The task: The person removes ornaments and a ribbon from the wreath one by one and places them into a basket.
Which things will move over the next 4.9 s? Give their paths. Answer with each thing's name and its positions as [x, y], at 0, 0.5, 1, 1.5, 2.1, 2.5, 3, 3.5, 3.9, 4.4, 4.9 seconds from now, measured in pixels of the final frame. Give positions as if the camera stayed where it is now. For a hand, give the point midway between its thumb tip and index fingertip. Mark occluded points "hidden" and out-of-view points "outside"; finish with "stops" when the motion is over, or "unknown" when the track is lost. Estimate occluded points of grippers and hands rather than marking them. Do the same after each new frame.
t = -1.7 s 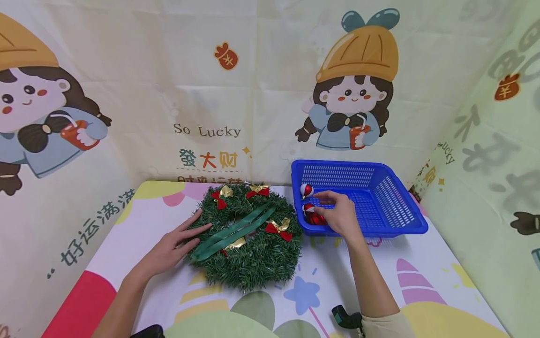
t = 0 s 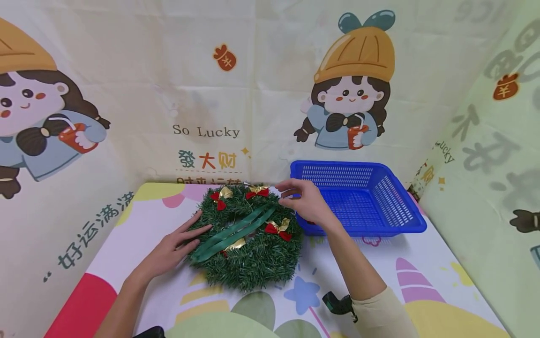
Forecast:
green ribbon: [233, 234] [233, 234] [233, 234] [233, 234] [231, 234] [232, 234] [234, 232] [240, 224] [247, 219] [259, 213] [275, 205]
right hand: [277, 195] [268, 201] [264, 206] [265, 207] [265, 204] [264, 205] [268, 201] [277, 189] [285, 184] [297, 176] [312, 166]

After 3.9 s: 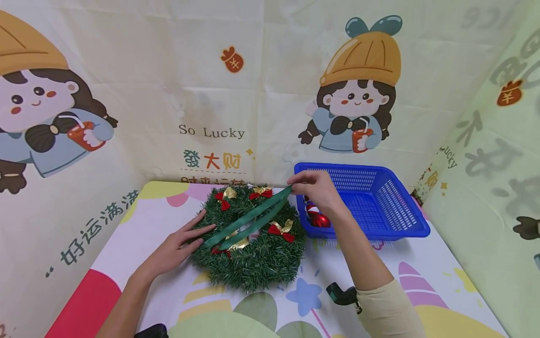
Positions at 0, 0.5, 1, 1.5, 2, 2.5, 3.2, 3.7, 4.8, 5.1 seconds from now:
green ribbon: [251, 219] [264, 213] [279, 205] [299, 199] [317, 192] [335, 186] [341, 190] [335, 194] [317, 208] [313, 210]
right hand: [289, 185] [301, 178] [316, 168] [333, 159] [354, 150] [376, 143] [376, 150] [355, 164] [321, 196] [316, 203]

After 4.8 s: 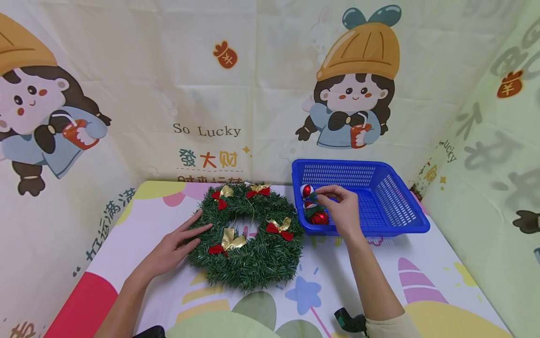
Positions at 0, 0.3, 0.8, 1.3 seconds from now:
right hand: [318, 194] [314, 201] [309, 210] [307, 217]

